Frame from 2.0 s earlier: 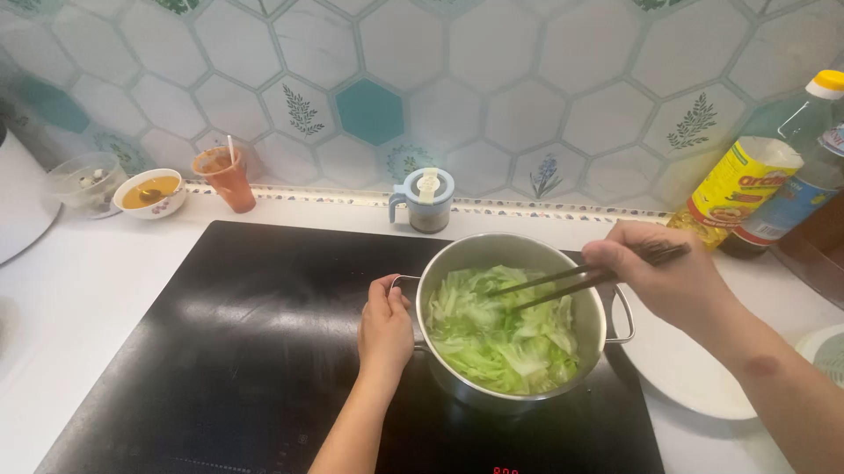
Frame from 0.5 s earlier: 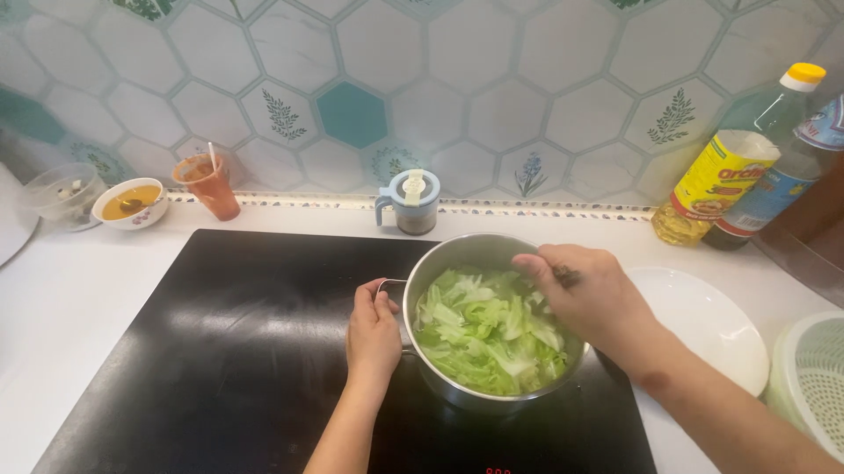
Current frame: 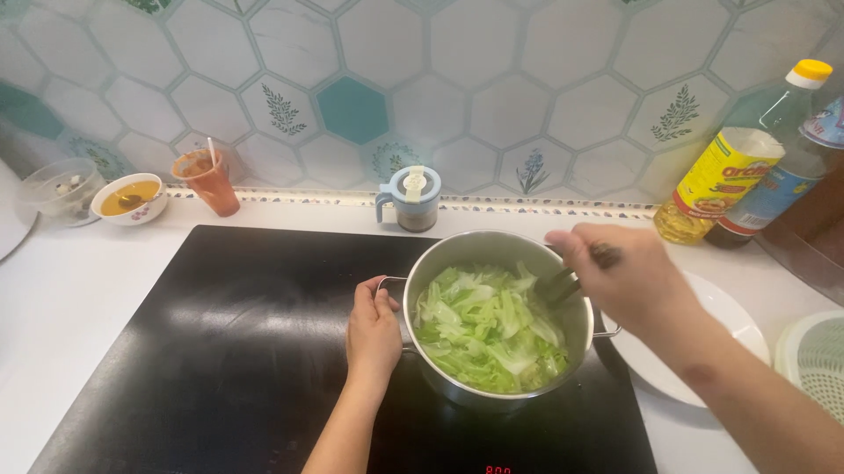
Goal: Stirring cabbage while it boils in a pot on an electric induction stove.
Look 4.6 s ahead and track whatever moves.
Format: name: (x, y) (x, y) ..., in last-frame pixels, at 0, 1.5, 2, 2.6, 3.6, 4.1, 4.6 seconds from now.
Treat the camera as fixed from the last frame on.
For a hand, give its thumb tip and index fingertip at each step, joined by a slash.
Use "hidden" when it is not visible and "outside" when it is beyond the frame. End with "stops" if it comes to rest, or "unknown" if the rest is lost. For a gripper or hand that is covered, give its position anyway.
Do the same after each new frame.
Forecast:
pair of dark chopsticks: (570, 278) (592, 283) (561, 313) (565, 297) (559, 294) (533, 323) (509, 330)
right hand: (558, 244)/(559, 249) (597, 258)/(602, 260) (563, 295)/(571, 295) (526, 260)/(555, 284) (562, 296)/(554, 289) (532, 330)/(537, 324) (512, 326)/(516, 326)

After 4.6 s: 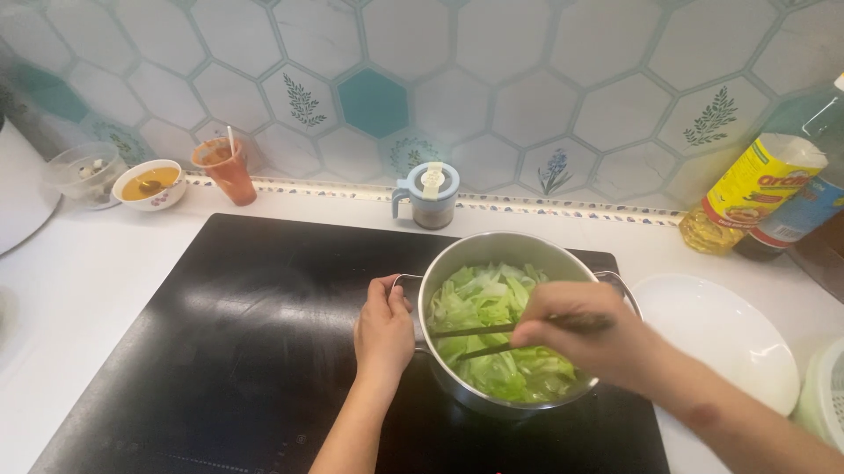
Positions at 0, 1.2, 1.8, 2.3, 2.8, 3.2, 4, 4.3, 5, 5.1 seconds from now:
pair of dark chopsticks: (524, 334) (556, 269) (519, 298) (576, 280) (598, 279) (607, 259) (585, 300) (623, 292) (620, 293) (612, 290)
right hand: (527, 331)/(531, 331) (554, 255)/(562, 257) (516, 309)/(525, 298) (560, 265)/(565, 272) (589, 228)/(595, 254) (603, 210)/(594, 238) (610, 267)/(593, 278) (638, 258)/(623, 272) (632, 271)/(625, 281) (637, 260)/(630, 277)

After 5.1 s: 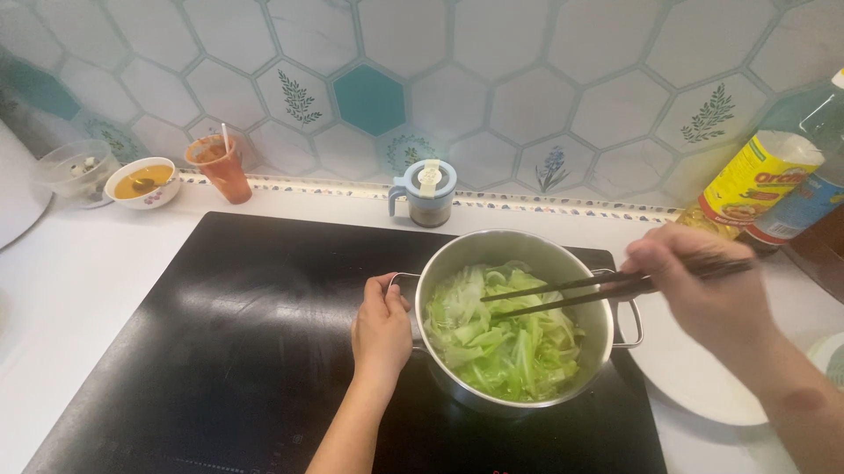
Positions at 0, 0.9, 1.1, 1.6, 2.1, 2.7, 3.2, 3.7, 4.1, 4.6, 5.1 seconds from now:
pair of dark chopsticks: (611, 286) (591, 291) (589, 269) (634, 294) (607, 306) (523, 326) (539, 299) (526, 330) (588, 274) (565, 299) (598, 265)
right hand: (635, 256)/(628, 273) (596, 277)/(608, 285) (591, 260)/(607, 267) (644, 245)/(640, 271) (625, 269)/(618, 290) (531, 325)/(539, 321) (544, 299)/(553, 297) (539, 330)/(541, 325) (592, 266)/(590, 269) (569, 276)/(562, 288) (601, 239)/(598, 253)

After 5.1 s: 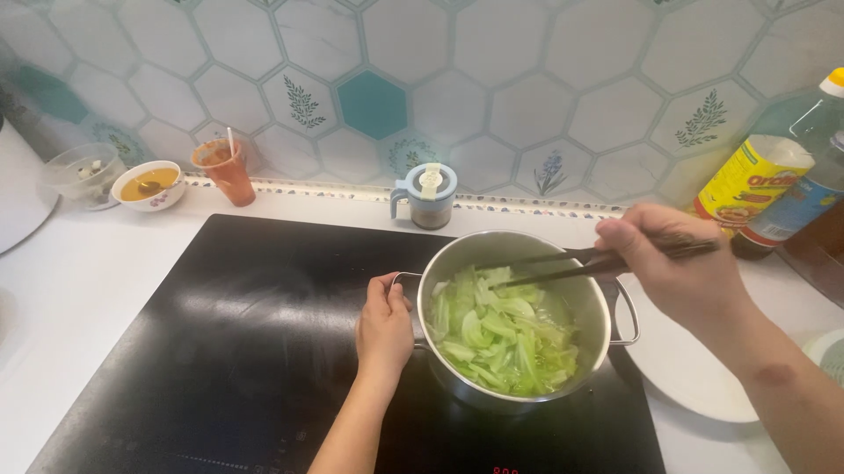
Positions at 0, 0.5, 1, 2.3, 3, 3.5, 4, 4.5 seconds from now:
pair of dark chopsticks: (596, 262) (601, 272) (625, 294) (626, 263) (522, 323) (571, 271) (524, 314) (540, 281)
left hand: (396, 285)/(399, 283) (396, 286)/(398, 285) (397, 285)/(398, 283) (388, 355)/(385, 353) (396, 285)/(399, 286) stops
right hand: (599, 236)/(596, 250) (607, 246)/(606, 264) (635, 261)/(631, 279) (646, 241)/(637, 248) (529, 310)/(531, 313) (568, 253)/(571, 265) (519, 307)/(539, 311) (536, 275)/(540, 283)

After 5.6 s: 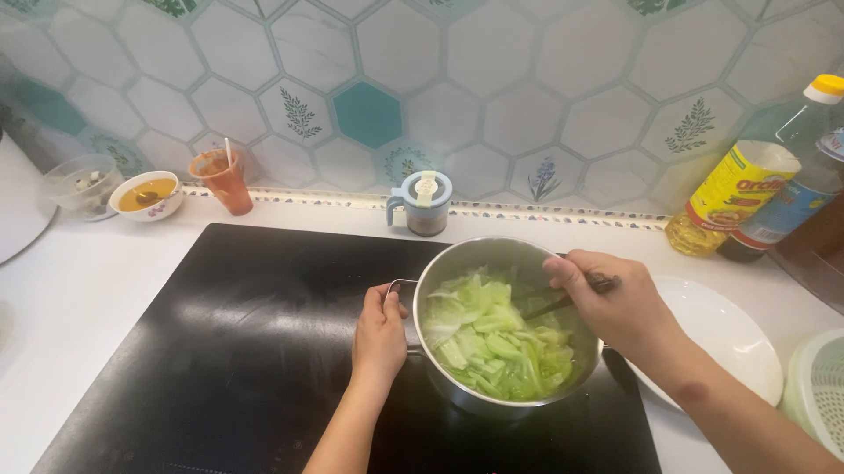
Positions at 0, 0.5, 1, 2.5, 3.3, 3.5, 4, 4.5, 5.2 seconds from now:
pair of dark chopsticks: (570, 298) (564, 296) (577, 305) (556, 314) (567, 314) (588, 305) (545, 304) (511, 300) (519, 302)
right hand: (554, 264)/(559, 278) (555, 273)/(561, 284) (554, 257)/(574, 289) (556, 319)/(559, 313) (565, 305)/(579, 310) (598, 286)/(602, 289) (548, 297)/(548, 300) (503, 288)/(512, 297) (509, 304)/(527, 301)

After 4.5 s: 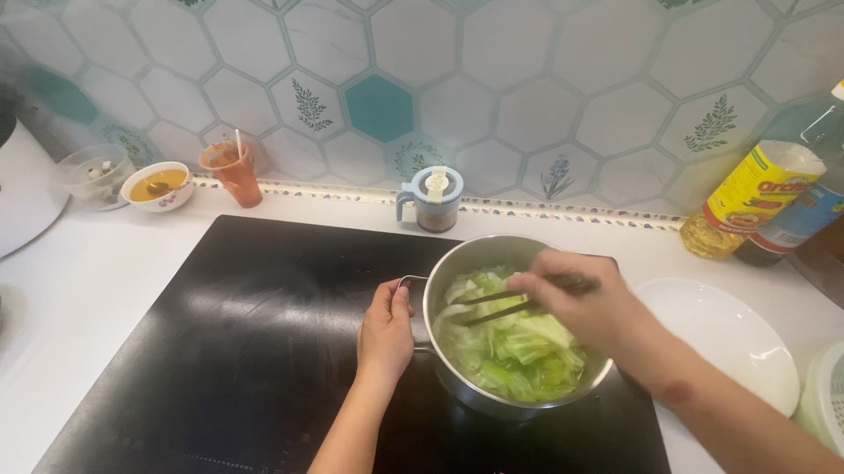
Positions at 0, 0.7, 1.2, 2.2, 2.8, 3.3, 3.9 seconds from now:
pair of dark chopsticks: (524, 299) (533, 302) (555, 291) (595, 288) (600, 296) (631, 276) (619, 310)
right hand: (516, 286)/(525, 296) (523, 304)/(541, 301) (539, 282)/(553, 283) (579, 250)/(588, 262) (578, 252)/(591, 274) (655, 221)/(637, 241) (613, 271)/(614, 298)

